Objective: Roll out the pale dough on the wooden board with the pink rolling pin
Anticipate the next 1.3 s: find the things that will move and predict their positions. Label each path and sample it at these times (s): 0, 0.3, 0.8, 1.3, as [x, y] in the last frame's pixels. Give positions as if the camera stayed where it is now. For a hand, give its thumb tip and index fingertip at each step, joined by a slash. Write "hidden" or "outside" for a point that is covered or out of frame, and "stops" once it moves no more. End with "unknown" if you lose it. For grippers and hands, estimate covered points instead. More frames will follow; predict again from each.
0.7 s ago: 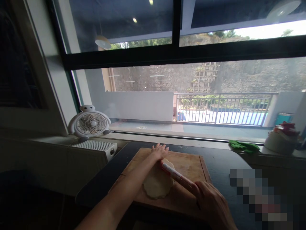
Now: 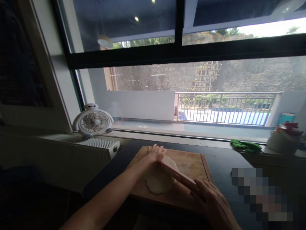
left hand: [167, 149]/[165, 149] [167, 149]/[166, 149] [161, 152]/[159, 147] [167, 153]/[166, 150]
right hand: [195, 193]/[193, 183] [194, 195]/[191, 184] [192, 199]/[190, 187] [189, 200]/[183, 184]

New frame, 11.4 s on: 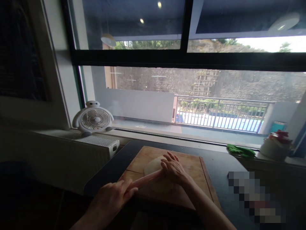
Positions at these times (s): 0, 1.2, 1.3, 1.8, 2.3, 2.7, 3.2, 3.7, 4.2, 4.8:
pink rolling pin: [147, 180] [153, 172] [153, 171] [152, 184] [152, 174] [154, 182] [153, 173] [155, 179] [155, 178] [161, 171]
left hand: [135, 188]/[132, 189] [154, 177]/[156, 168] [157, 170]/[158, 166] [173, 168]/[170, 165] [160, 158]/[159, 157] [167, 169]/[169, 162] [164, 161]/[161, 155] [167, 168]/[170, 160] [168, 166]/[168, 160] [166, 157]/[165, 155]
right hand: [164, 163]/[160, 161] [163, 148]/[164, 146] [164, 150]/[164, 148] [178, 167]/[177, 161] [172, 156]/[171, 152] [181, 171]/[179, 167] [174, 157]/[172, 157] [182, 169]/[180, 165] [182, 171]/[177, 167] [181, 174]/[179, 172]

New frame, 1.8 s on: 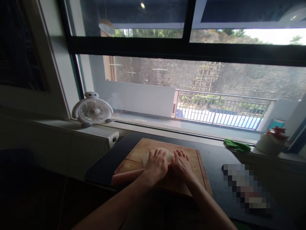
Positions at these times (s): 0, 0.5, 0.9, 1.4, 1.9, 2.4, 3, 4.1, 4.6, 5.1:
pink rolling pin: [149, 172] [149, 164] [151, 170] [151, 163] [152, 168] [152, 167] [158, 161] [158, 164] [159, 165] [155, 168]
left hand: [170, 159]/[167, 155] [158, 149]/[157, 148] [164, 159]/[165, 153] [161, 152]/[159, 147] [164, 158]/[167, 151] [164, 157]/[165, 151] [163, 149]/[163, 146] [164, 148]/[164, 145] [165, 146]/[163, 144] unknown
right hand: [175, 158]/[174, 152] [169, 147]/[168, 144] [177, 162]/[176, 157] [171, 148]/[169, 149] [178, 160]/[176, 156] [178, 161]/[174, 158] [177, 164]/[175, 162] [167, 179]/[164, 171] [170, 178]/[169, 170] [166, 183]/[160, 171]

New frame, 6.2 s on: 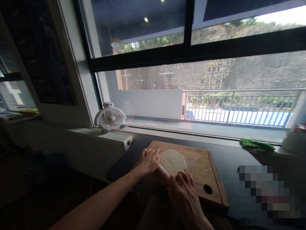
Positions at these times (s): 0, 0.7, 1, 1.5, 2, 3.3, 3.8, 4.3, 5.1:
pink rolling pin: [162, 171] [171, 161] [167, 160] [161, 157] [162, 157] [163, 152] [164, 148] [163, 150] [166, 156]
right hand: [173, 187]/[169, 177] [181, 180]/[180, 174] [183, 167]/[181, 166] [179, 147]/[178, 150] [179, 151]/[180, 148] [177, 150]/[179, 147] [176, 146]/[177, 147] [175, 146]/[177, 147] [180, 163]/[175, 159]

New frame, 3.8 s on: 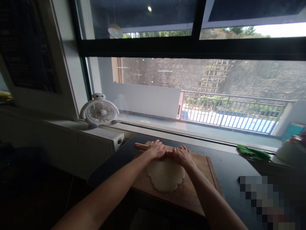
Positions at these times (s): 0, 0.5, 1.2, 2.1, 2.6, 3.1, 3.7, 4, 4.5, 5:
pink rolling pin: [161, 151] [159, 153] [163, 162] [166, 164] [180, 160] [170, 162] [172, 156] [170, 165] [163, 160] [165, 157]
left hand: [167, 150]/[166, 151] [165, 152]/[164, 148] [163, 158]/[166, 154] [167, 151]/[167, 147] unknown
right hand: [174, 150]/[175, 151] [174, 150]/[175, 150] [179, 171]/[173, 166] [173, 182]/[174, 178] [184, 176]/[185, 169] [173, 173]/[175, 169] [188, 165]/[186, 165] [191, 168]/[192, 169] [178, 149]/[178, 151] [177, 150]/[178, 153]

